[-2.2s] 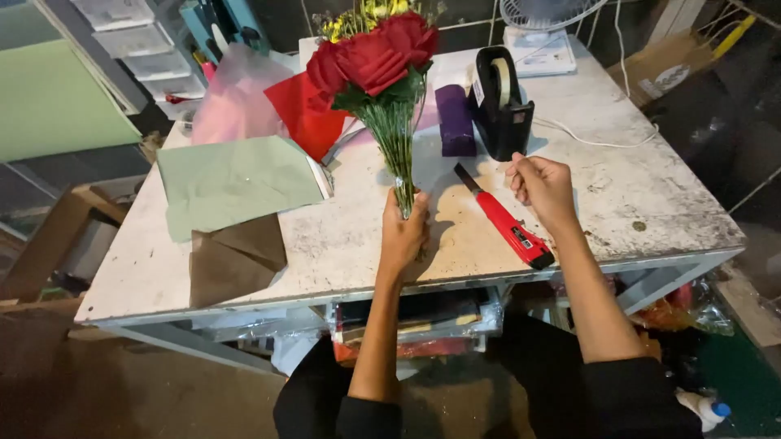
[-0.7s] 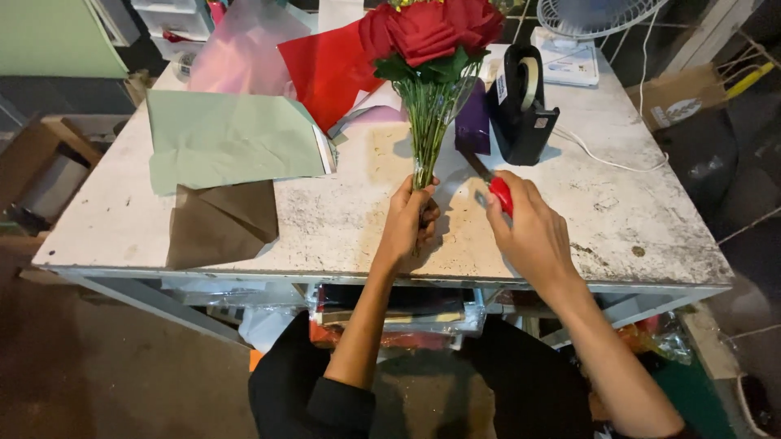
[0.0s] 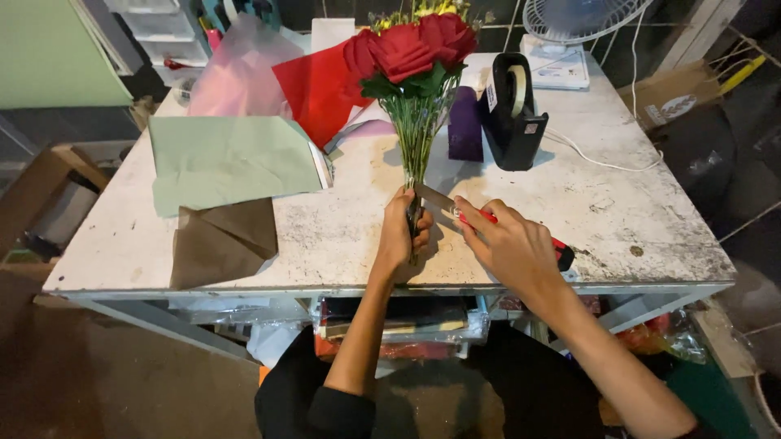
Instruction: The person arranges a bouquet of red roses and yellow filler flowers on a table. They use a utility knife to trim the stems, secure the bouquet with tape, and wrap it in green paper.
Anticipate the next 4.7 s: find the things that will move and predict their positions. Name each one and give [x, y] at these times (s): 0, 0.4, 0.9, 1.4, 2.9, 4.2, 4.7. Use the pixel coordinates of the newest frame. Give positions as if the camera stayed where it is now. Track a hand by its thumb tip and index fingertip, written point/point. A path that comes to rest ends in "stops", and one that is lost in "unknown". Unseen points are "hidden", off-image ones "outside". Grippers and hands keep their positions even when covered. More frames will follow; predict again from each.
bouquet of red roses and yellow flowers: [412, 95] [412, 91] [410, 88] [405, 90] [404, 92] [421, 90] [433, 94]
red utility knife: [492, 221] [489, 219] [486, 216] [479, 216] [533, 206] [543, 204] [543, 204]
strip of clear tape: [412, 182] [413, 175] [412, 174] [411, 172] hidden [515, 153] [743, 169]
left hand: [412, 194]/[425, 187] [414, 186]/[428, 189] [413, 185]/[426, 193] [410, 184]/[425, 193] [429, 187]/[422, 204] [406, 183]/[432, 203] [413, 185]/[434, 208]
right hand: [463, 225]/[455, 206] [464, 219]/[458, 199] [460, 212]/[454, 195] [451, 211]/[450, 196] [501, 210]/[495, 194] [541, 167]/[543, 147] outside

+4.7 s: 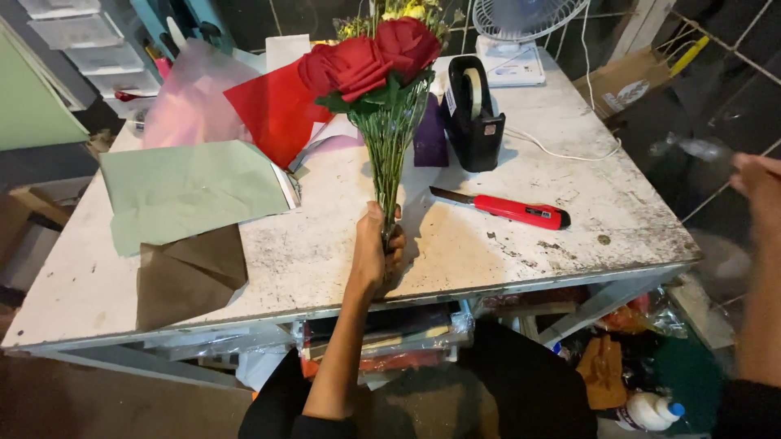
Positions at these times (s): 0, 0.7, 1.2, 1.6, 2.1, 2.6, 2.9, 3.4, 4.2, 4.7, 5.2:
bouquet of red roses and yellow flowers: [382, 107] [384, 96] [397, 92] [417, 91] [428, 150] [417, 167] [413, 176] [433, 176] [425, 190] stops
left hand: [372, 201]/[397, 221] [391, 201]/[400, 211] [385, 199]/[407, 211] [376, 207]/[387, 229] [412, 210]/[408, 202] [411, 232]/[401, 233] [420, 239]/[399, 247] [415, 242]/[405, 245] [404, 258]/[398, 262] [409, 268]/[400, 258] [405, 262]/[398, 247]
right hand: [737, 155]/[741, 153] [567, 193]/[571, 182] [388, 178]/[389, 169] [392, 179]/[391, 177] [428, 250]/[430, 251] [424, 275]/[420, 262] [427, 276]/[428, 273] [438, 266]/[431, 287] [436, 281]/[427, 294] [434, 282]/[426, 273] [436, 279]/[430, 289]

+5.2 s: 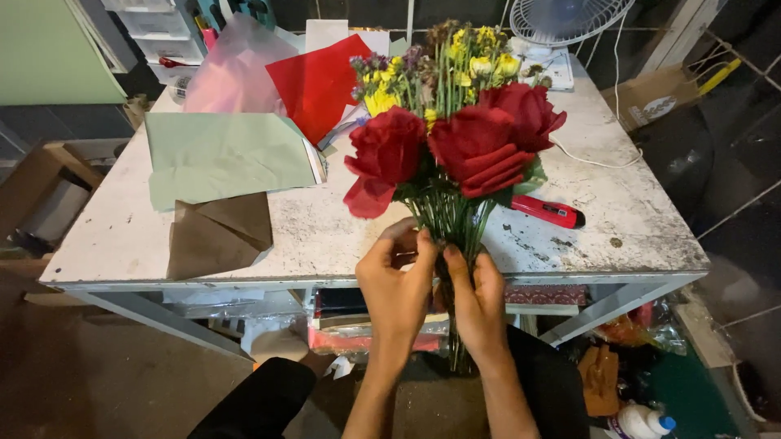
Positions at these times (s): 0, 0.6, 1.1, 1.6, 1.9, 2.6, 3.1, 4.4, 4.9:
bouquet of red roses and yellow flowers: [454, 173] [463, 161] [462, 160] [463, 161] [461, 162] [460, 162] [459, 156] [465, 166] [463, 167]
left hand: [427, 234]/[420, 221] [438, 197]/[427, 202] [426, 204]/[421, 203] [419, 208]/[415, 203] [419, 208]/[414, 206] [444, 218]/[419, 208] [433, 222]/[430, 221] [434, 227]/[432, 218] [427, 231]/[424, 221]
right hand: [452, 255]/[444, 265] [457, 232]/[445, 250] [458, 237]/[446, 250] [460, 238]/[448, 252] [457, 239]/[446, 252] [454, 246]/[445, 254] [462, 246]/[453, 252] [467, 242]/[455, 248] [466, 244]/[456, 256]

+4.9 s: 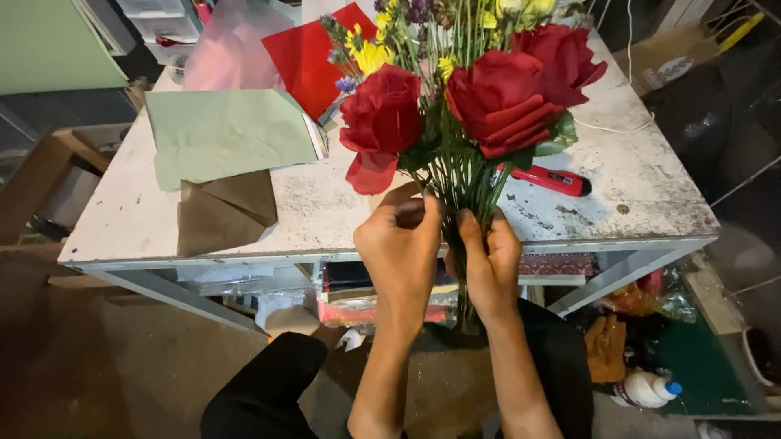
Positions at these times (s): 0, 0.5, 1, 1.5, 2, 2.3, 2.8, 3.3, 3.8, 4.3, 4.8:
bouquet of red roses and yellow flowers: [461, 134] [460, 135] [457, 137] [462, 137] [461, 142] [462, 142] [456, 136] [477, 134] [526, 123] [537, 125] [525, 131]
left hand: [426, 201]/[423, 191] [436, 200]/[437, 202] [438, 201]/[435, 196] [445, 204]/[435, 198] [440, 210]/[436, 197] [410, 201]/[421, 191] [406, 191]/[414, 196] [404, 204]/[416, 210] [412, 219]/[420, 221] [423, 261]/[419, 257] [425, 332]/[413, 328]
right hand: [466, 213]/[457, 226] [465, 215]/[458, 228] [461, 215]/[453, 230] [461, 218]/[455, 231] [466, 223]/[459, 231] [465, 223]/[458, 231] [459, 229]/[449, 236] [470, 227]/[459, 231] [499, 220]/[481, 226] [510, 221]/[495, 230] [500, 225]/[488, 238]

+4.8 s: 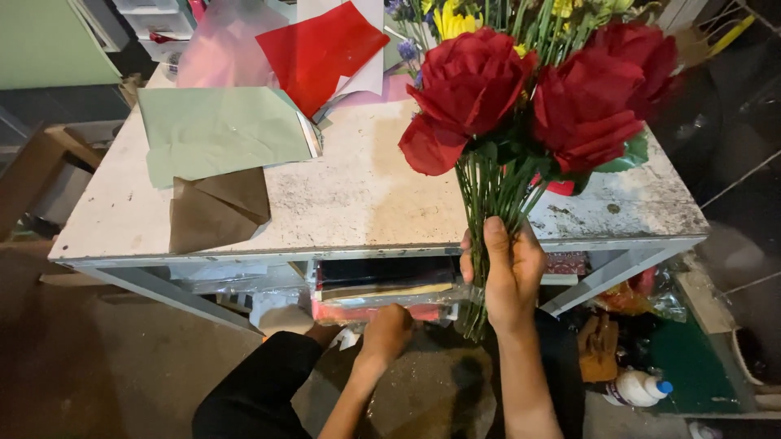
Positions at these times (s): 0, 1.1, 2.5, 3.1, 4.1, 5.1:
bouquet of red roses and yellow flowers: [519, 128] [471, 144] [469, 143] [427, 146] [379, 153] [382, 139]
left hand: [420, 330]/[408, 326] [443, 198]/[437, 212] [431, 213]/[417, 197] [415, 227]/[440, 232] [436, 196]/[438, 224] [424, 203]/[444, 189]
right hand: [493, 222]/[481, 235] [464, 232]/[454, 252] [461, 231]/[449, 247] [429, 255]/[439, 230] [428, 243]/[459, 219] [447, 240]/[468, 220]

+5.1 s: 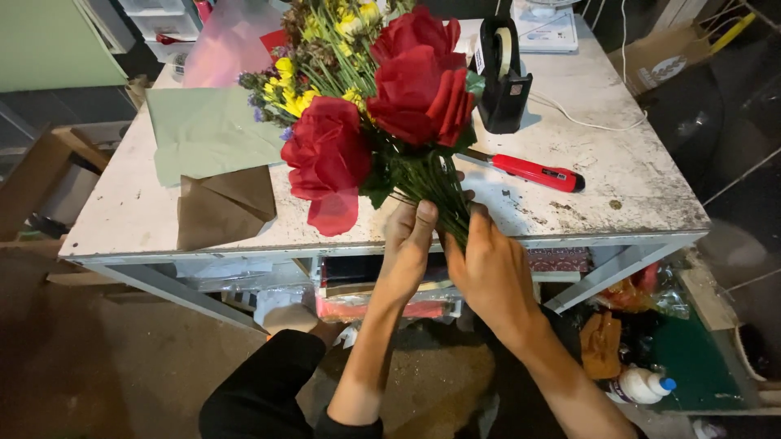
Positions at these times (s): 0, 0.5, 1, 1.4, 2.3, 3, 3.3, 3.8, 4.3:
bouquet of red roses and yellow flowers: [384, 137] [371, 135] [382, 147] [392, 163] [391, 165] [385, 160] [402, 151] [410, 148] [409, 157]
red utility knife: [525, 169] [525, 169] [525, 169] [525, 169] [525, 169] [541, 166] [590, 141] [599, 134] [599, 134]
left hand: [425, 199]/[445, 185] [416, 193]/[433, 211] [446, 310]/[475, 311] [467, 209]/[509, 165] [455, 176]/[456, 179] [447, 175]/[444, 180] [459, 160]/[458, 173] [465, 154]/[462, 165] [466, 158]/[465, 167]
right hand: [448, 236]/[469, 216] [439, 231]/[461, 214] [462, 229]/[482, 207] [498, 219]/[496, 205] [479, 221]/[486, 196] [561, 186]/[564, 168] [609, 159]/[617, 141] [616, 188]/[617, 183] [684, 159]/[726, 103]

